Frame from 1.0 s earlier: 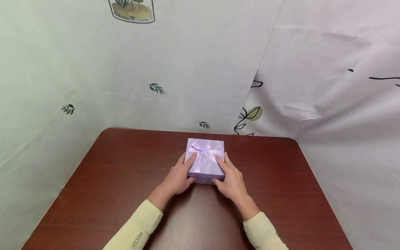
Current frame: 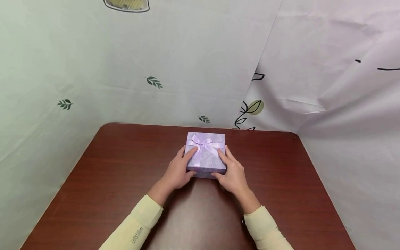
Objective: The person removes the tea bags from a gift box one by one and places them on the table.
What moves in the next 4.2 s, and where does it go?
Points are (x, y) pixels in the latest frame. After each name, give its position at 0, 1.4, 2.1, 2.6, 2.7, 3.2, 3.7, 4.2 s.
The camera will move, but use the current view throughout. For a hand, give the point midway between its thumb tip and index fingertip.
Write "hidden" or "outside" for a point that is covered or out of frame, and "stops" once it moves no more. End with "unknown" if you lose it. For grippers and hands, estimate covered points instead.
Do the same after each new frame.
purple gift box lid with bow: (206, 151) (206, 147) (206, 143) (200, 142) (198, 142) (188, 141) (179, 141) (170, 141)
left hand: (193, 161) (195, 158) (195, 155) (189, 153) (187, 153) (177, 151) (169, 152) (159, 153)
right hand: (212, 162) (213, 160) (212, 154) (206, 153) (204, 153) (194, 150) (185, 151) (174, 150)

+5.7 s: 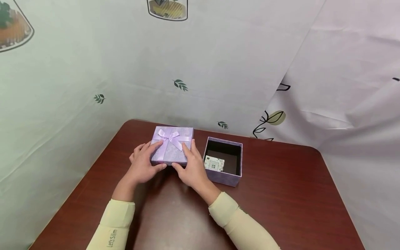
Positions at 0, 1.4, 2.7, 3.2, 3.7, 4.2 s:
purple gift box lid with bow: (172, 145) (169, 151) (170, 156) stops
left hand: (159, 155) (157, 159) (158, 163) stops
right hand: (174, 154) (172, 161) (173, 165) (173, 166) (174, 167) (176, 168)

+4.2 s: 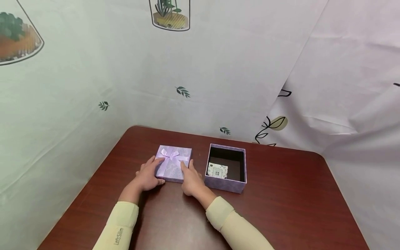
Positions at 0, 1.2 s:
left hand: (160, 171) (164, 158)
right hand: (179, 174) (178, 158)

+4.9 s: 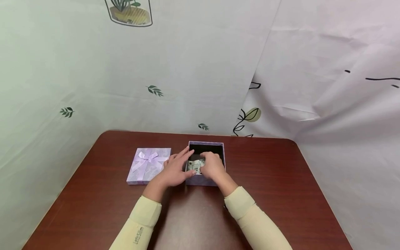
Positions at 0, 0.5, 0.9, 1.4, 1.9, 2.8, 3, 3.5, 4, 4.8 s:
white tea bag packet: (196, 167) (195, 166) (195, 163) (198, 162) (203, 160) (219, 154) (222, 154) (231, 154) (236, 156) (235, 161)
right hand: (198, 163) (196, 166) (193, 164) (197, 161) (202, 159) (220, 154) (223, 153) (232, 154) (238, 155) (237, 161)

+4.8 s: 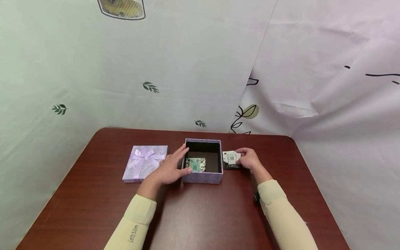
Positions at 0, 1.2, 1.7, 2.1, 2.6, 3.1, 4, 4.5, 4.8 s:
right hand: (235, 158) (238, 157) (234, 152) (228, 150) (220, 149) (210, 153) (197, 163) stops

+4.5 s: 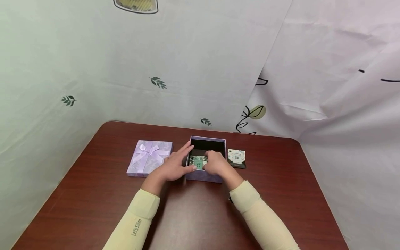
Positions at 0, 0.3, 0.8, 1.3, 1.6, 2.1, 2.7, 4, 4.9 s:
teal floral tea bag packet: (199, 163) (199, 163) (198, 162) (198, 159) (199, 158) (202, 155) (209, 152) (229, 153) (244, 156)
right hand: (201, 162) (200, 161) (197, 161) (196, 158) (198, 157) (203, 154) (210, 152) (233, 153) (250, 156)

